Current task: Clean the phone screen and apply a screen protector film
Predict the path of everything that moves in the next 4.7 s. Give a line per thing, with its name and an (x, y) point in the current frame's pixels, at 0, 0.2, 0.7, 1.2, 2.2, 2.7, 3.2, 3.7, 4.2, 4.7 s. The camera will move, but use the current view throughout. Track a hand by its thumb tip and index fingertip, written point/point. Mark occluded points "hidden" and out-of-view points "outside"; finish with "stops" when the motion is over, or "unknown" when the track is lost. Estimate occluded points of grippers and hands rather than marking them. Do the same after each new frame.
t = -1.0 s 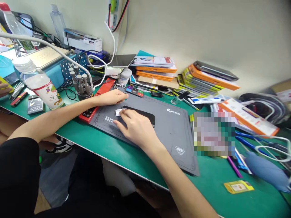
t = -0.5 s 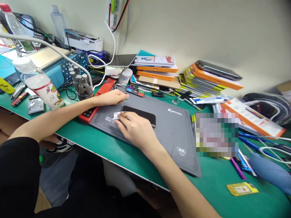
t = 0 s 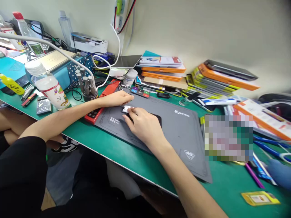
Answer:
small white cleaning wipe: (127, 110) (126, 117) (132, 109) (134, 109) (131, 109) (134, 111) (133, 117) (141, 109) (135, 118) (146, 112)
right hand: (124, 118)/(126, 114) (122, 121)/(127, 117) (131, 115)/(132, 115) (133, 114)/(134, 114) (128, 117)/(128, 114) (128, 121)/(134, 115) (132, 119)/(135, 116) (138, 116)/(141, 118) (137, 117)/(138, 119) (143, 119)/(144, 119)

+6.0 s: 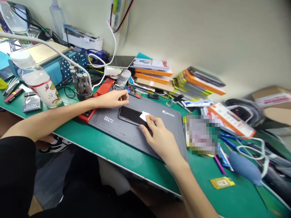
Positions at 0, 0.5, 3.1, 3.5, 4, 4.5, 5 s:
small white cleaning wipe: (145, 116) (151, 118) (155, 116) stops
right hand: (142, 127)/(144, 119) (154, 115)/(150, 115) (151, 127)/(146, 124) (152, 125)/(146, 124) (152, 124)/(146, 124) (150, 126)/(146, 124) (149, 127)/(146, 125)

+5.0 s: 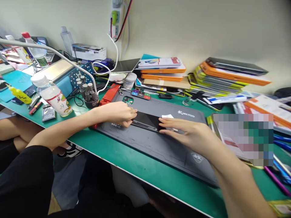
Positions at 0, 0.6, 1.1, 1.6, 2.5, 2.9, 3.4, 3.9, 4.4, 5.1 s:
small white cleaning wipe: (168, 117) (168, 117) (168, 117) (168, 117) (168, 117) (168, 117) (168, 123) (155, 126) (155, 119) (156, 120)
left hand: (127, 119)/(130, 120) (127, 120)/(135, 116) (129, 124)/(138, 111) (128, 121)/(136, 112) (130, 123)/(136, 115) (129, 123)/(136, 114) (129, 122)/(141, 109) (129, 122)/(146, 102) (130, 123)/(147, 104) (130, 124)/(145, 107)
right hand: (163, 130)/(158, 128) (162, 130)/(158, 127) (162, 129)/(157, 126) (162, 129)/(157, 125) (163, 132)/(158, 128) (164, 127)/(158, 127) (173, 119)/(172, 119) (161, 126)/(156, 128) (159, 123)/(153, 120) (156, 127)/(152, 123)

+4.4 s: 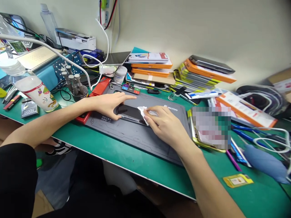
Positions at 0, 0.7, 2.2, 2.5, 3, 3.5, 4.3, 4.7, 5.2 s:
small white cleaning wipe: (143, 113) (143, 113) (134, 115) (131, 111) (131, 111) (130, 109) (126, 115) (125, 112) (122, 108)
left hand: (120, 117)/(136, 98) (120, 118)/(134, 101) (119, 118)/(133, 101) (119, 119)/(133, 102) (119, 118)/(134, 101) (119, 118)/(135, 98) (119, 118)/(134, 99) (120, 120)/(134, 99) (121, 92)/(123, 99)
right hand: (146, 117)/(141, 114) (144, 120)/(141, 117) (128, 129)/(135, 111) (124, 124)/(132, 108) (123, 124)/(133, 108) (121, 125)/(132, 109) (118, 132)/(128, 112) (115, 128)/(127, 110) (113, 123)/(126, 108)

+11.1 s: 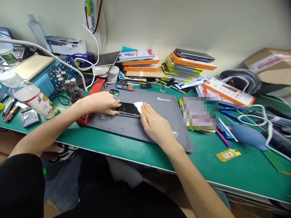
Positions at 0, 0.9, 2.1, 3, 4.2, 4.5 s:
small white cleaning wipe: (138, 107) (138, 107) (138, 109) (135, 113) (121, 106) (121, 106)
right hand: (142, 115)/(139, 105) (141, 115)/(140, 106) (140, 117)/(138, 108) (127, 131)/(136, 111) (116, 122)/(119, 107) (115, 122)/(119, 106)

